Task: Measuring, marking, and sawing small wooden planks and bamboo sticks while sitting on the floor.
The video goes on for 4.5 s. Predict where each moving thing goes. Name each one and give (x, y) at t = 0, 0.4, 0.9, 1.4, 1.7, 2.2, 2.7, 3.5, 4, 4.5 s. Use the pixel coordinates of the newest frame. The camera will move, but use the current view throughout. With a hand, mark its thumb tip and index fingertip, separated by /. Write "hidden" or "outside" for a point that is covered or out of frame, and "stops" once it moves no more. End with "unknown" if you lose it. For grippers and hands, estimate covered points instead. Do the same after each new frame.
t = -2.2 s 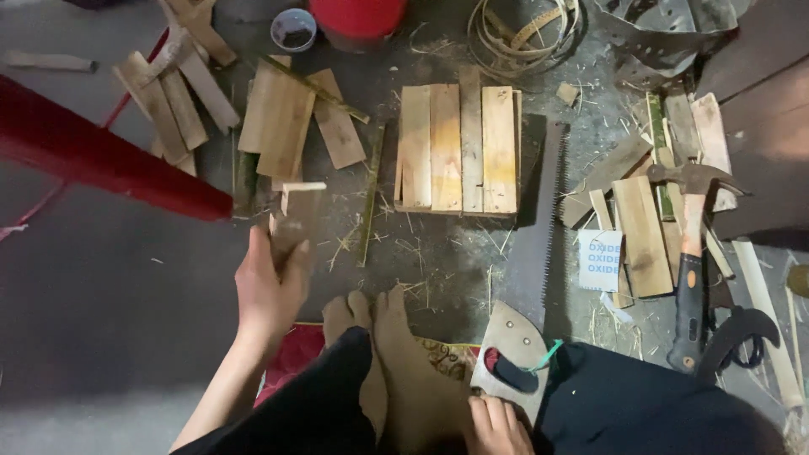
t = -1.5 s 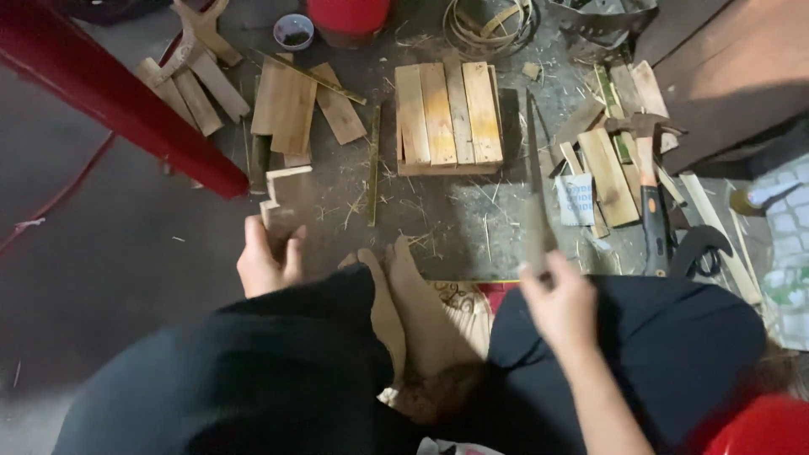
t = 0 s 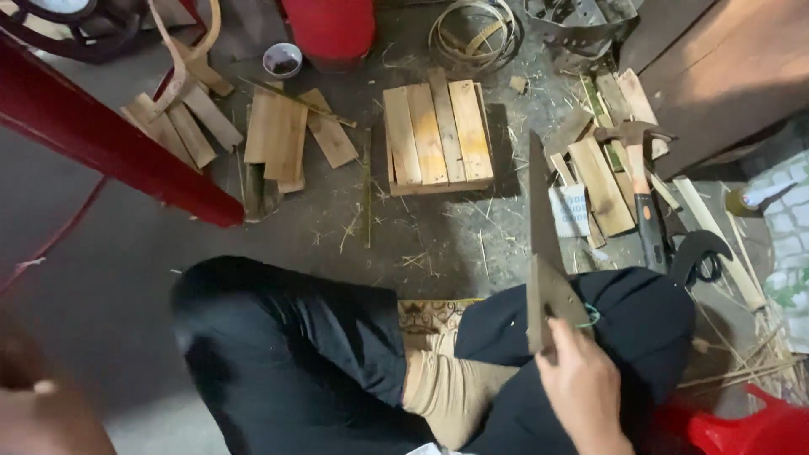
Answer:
notched wooden plank: hidden (324, 90) (306, 121) (304, 137) (376, 180) (371, 181) (366, 185) (382, 167) (412, 122) (416, 133)
hand saw with wooden handle: (546, 253) (515, 265) (473, 224) (473, 224) (473, 224) (473, 224) (498, 229) (509, 252) (514, 227) (519, 198)
small slatted wooden stool: (437, 135) (437, 135) (437, 135) (437, 135) (460, 149) (442, 160) (435, 159) stops
right hand: (542, 357)/(550, 325) (485, 382)/(511, 368) (464, 306)/(474, 283) (428, 105)/(462, 90) (477, 77)/(496, 79) (457, 103)/(476, 91) (453, 293)/(455, 299) (488, 337)/(495, 362) unknown

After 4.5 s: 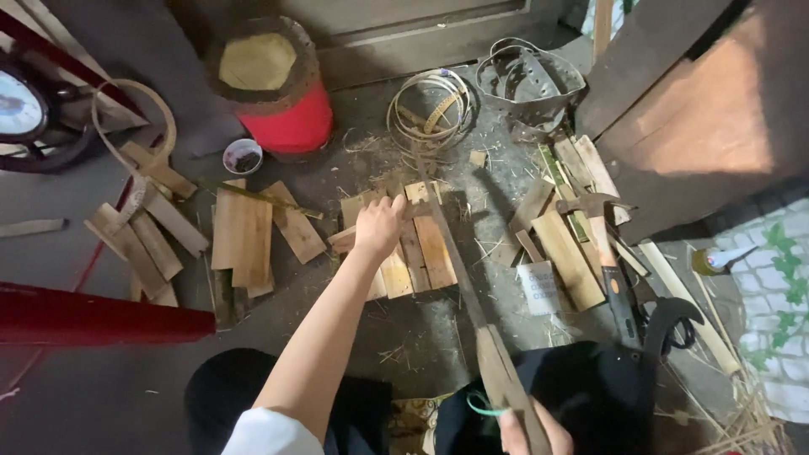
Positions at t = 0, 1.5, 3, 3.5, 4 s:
hand saw with wooden handle: (478, 316) (462, 294) (446, 257) (454, 285) (484, 354)
right hand: (504, 405)/(507, 396) (482, 368)/(474, 380) (453, 325)/(454, 345) (463, 359)/(463, 368) (500, 445)/(505, 428)

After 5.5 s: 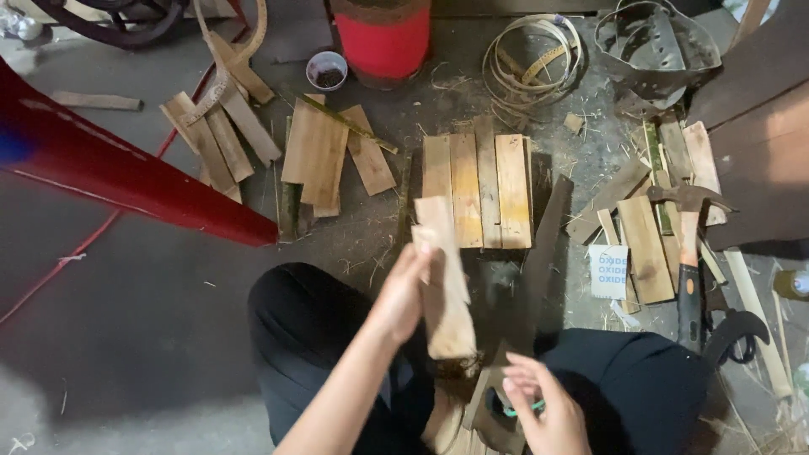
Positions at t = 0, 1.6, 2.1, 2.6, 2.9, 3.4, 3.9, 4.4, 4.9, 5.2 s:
notched wooden plank: (442, 278) hidden hidden (680, 340) (677, 347) (648, 337) (462, 318) (452, 325) (442, 324) (431, 288)
hand saw with wooden handle: (528, 316) (528, 316) (528, 316) (528, 316) (528, 316) (528, 316) (528, 316) (528, 316) (528, 316) (518, 295)
green bamboo strip: (350, 124) (350, 124) (342, 130) (338, 132) (339, 140) stops
pointed green bamboo strip: (404, 209) (319, 114) (335, 128) (321, 129) (325, 149) stops
left hand: (429, 249)/(437, 241) (330, 120)/(326, 120) (348, 127)/(345, 132) (345, 136)/(347, 130) (361, 190)/(368, 150) (247, 292)/(230, 307) (472, 313)/(458, 294) (462, 312)/(450, 291) (450, 304)/(450, 293) (441, 261)/(429, 253)

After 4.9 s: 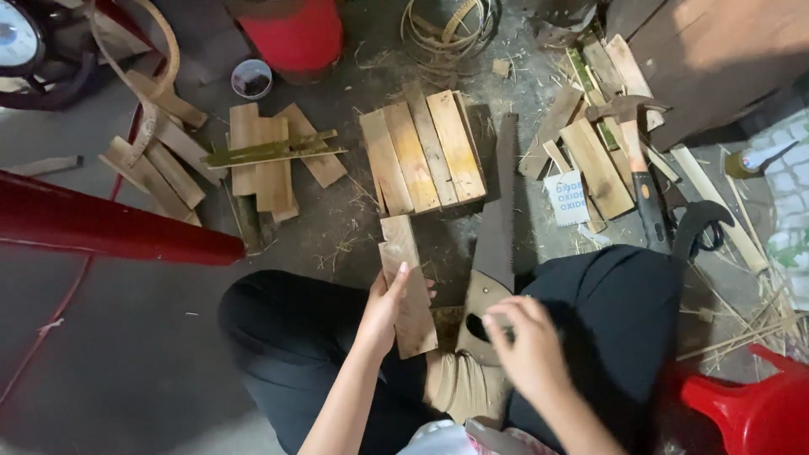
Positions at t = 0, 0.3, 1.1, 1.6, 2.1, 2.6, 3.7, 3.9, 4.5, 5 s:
notched wooden plank: (408, 286) (391, 255) (407, 144) (408, 126) (401, 129) (401, 129) (406, 126) stops
hand saw with wooden handle: (494, 253) (488, 247) (535, 235) (542, 233) (492, 213) (489, 213) (481, 194) (481, 201) (481, 191) (481, 191)
left hand: (407, 263)/(411, 257) (389, 226)/(384, 225) (410, 140)/(420, 127) (411, 122)/(418, 113) stops
right hand: (487, 324)/(489, 312) (452, 347)/(464, 319) (531, 310)/(535, 316) (557, 309)/(573, 330) (519, 289)/(532, 306) (514, 286)/(529, 303) (500, 272)/(505, 285) (502, 276)/(505, 286) (501, 265)/(505, 279) (496, 263)/(507, 282)

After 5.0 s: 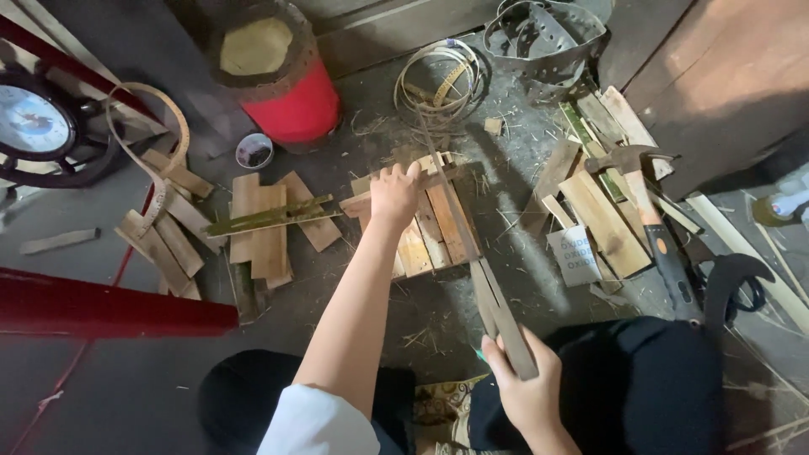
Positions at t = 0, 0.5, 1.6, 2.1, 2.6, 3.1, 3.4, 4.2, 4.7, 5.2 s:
notched wooden plank: (398, 191) (397, 195) (397, 192) (389, 285) (391, 323) (397, 314) (389, 240) (400, 203) stops
hand saw with wooden handle: (474, 255) (474, 253) (514, 312) (536, 324) (509, 324) (507, 328) (541, 327) (495, 293) (486, 281) (485, 279)
left hand: (403, 191)/(411, 176) (403, 192)/(411, 178) (411, 186)/(415, 174) (395, 269)/(386, 247) (391, 309)/(387, 278) (401, 305)/(392, 277) (392, 238)/(396, 227) (411, 203)/(420, 186) stops
right hand: (486, 342)/(499, 365) (486, 337)/(498, 361) (524, 409)/(535, 423) (544, 418)/(564, 413) outside/(504, 432) (493, 453)/(510, 440) (548, 418)/(544, 447) (523, 392)/(520, 406) (515, 375)/(513, 380) (510, 377)/(508, 381)

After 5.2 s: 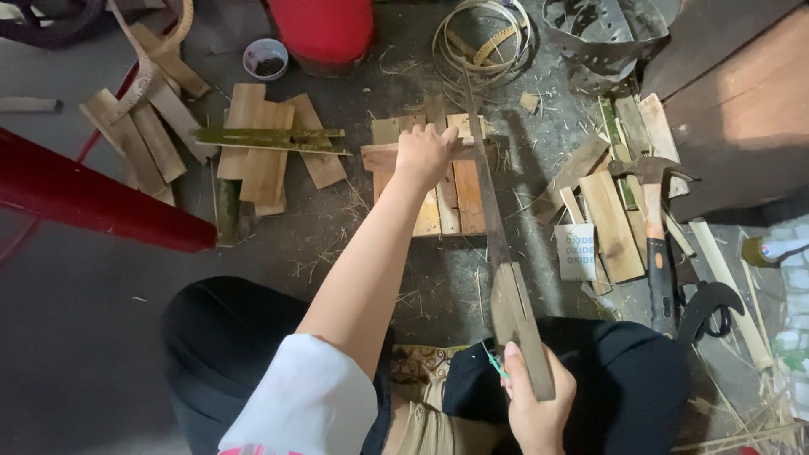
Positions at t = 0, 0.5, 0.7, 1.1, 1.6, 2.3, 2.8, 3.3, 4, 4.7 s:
notched wooden plank: (422, 154) (423, 155) (427, 153) (428, 153) (429, 154) (402, 278) (411, 323) (399, 325) (375, 341) (378, 344)
hand saw with wooden handle: (501, 250) (503, 261) (537, 276) (507, 290) (499, 288) (489, 293) (497, 282) stops
sandpaper piece with white printed back: (575, 252) (575, 252) (575, 252) (575, 252) (575, 252) (575, 252) (575, 252) (569, 251) (580, 230) (326, 187)
left hand: (432, 156)/(447, 141) (432, 157)/(445, 143) (435, 155)/(448, 140) (434, 153)/(448, 140) (436, 152)/(449, 141) (407, 249)/(403, 223) (393, 291)/(426, 303) (384, 294)/(412, 288) (352, 312)/(405, 323) (344, 303)/(401, 308)
right hand: (509, 349)/(504, 353) (515, 363)/(512, 357) (533, 380)/(534, 374) (498, 374)/(510, 390) (453, 399)/(469, 377) (441, 424)/(447, 393) (589, 264)/(601, 260) (578, 256)/(593, 255) (600, 241)/(601, 237) (704, 320)/(714, 320)

